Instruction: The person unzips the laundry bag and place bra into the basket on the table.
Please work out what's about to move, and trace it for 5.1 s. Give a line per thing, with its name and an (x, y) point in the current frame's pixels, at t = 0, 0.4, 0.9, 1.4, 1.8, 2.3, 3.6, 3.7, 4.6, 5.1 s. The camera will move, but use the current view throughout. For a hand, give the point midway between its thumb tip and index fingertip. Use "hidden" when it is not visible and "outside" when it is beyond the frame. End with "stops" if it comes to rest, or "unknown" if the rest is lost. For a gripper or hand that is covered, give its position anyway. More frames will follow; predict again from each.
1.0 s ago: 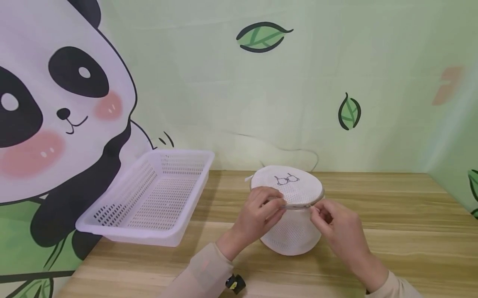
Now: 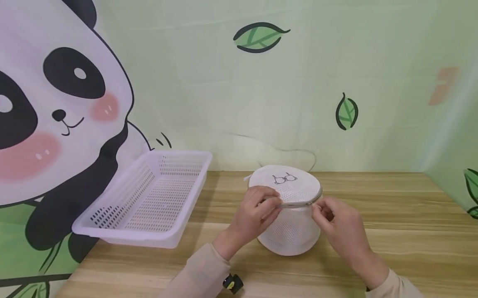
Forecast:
left hand: (275, 201) (274, 199) (272, 198) (271, 197) (269, 196) (269, 195) (265, 193) unknown
right hand: (308, 206) (309, 204) (310, 203) (312, 203) (313, 202) (314, 201) (315, 199) (315, 199) (308, 207) (302, 212)

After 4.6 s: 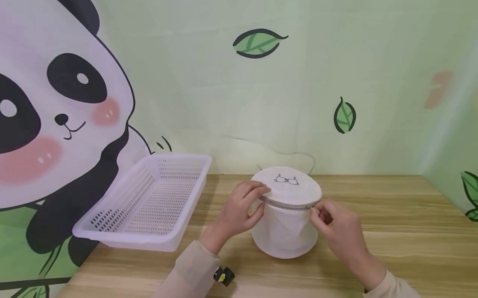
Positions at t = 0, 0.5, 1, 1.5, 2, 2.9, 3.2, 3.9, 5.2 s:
left hand: (262, 194) (268, 196) (276, 204) (282, 209) (283, 210) (279, 210) (278, 210) (275, 208) (271, 204)
right hand: (307, 209) (301, 214) (296, 217) (295, 218) (292, 220) (291, 222) (291, 222) (293, 221) (299, 215)

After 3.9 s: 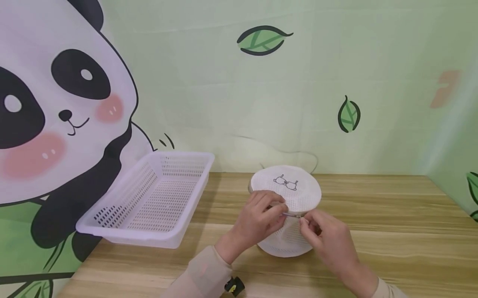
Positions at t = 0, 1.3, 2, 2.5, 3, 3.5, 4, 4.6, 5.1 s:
left hand: (278, 206) (274, 202) (273, 201) (272, 200) (272, 200) (271, 200) (270, 199) (268, 197) (266, 194)
right hand: (296, 219) (302, 213) (305, 210) (307, 209) (309, 208) (309, 208) (309, 206) (308, 207) (305, 210)

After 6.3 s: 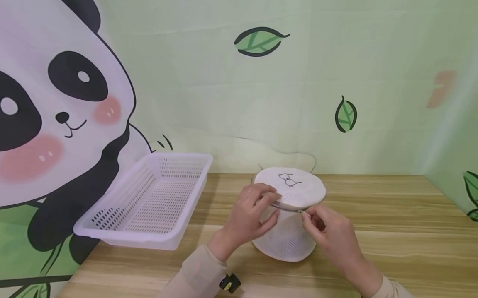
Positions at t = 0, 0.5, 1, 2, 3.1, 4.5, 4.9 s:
left hand: (273, 199) (283, 205) (281, 206) (278, 207) (273, 204) (270, 200) (271, 200)
right hand: (298, 213) (296, 215) (293, 217) (289, 220) (295, 217) (298, 214) (299, 214)

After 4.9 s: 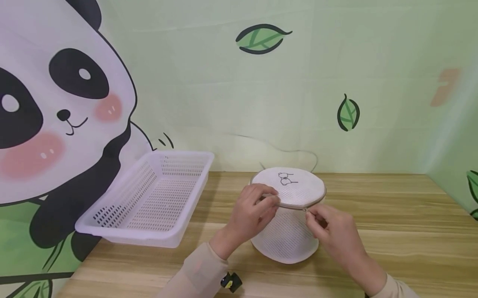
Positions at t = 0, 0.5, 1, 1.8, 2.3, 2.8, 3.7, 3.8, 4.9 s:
left hand: (272, 198) (271, 197) (268, 194) (265, 191) (262, 189) (261, 188) (257, 185) (257, 185) (274, 198)

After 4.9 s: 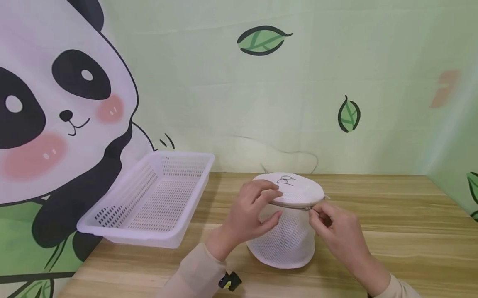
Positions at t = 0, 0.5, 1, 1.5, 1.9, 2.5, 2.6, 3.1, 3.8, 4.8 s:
left hand: (274, 199) (285, 207) (286, 210) (283, 208) (282, 208) (283, 207) (284, 206) (280, 206) (276, 204) (274, 202)
right hand: (305, 211) (302, 213) (297, 217) (293, 219) (295, 220) (297, 220) (296, 220) (298, 219) (302, 216) (308, 212)

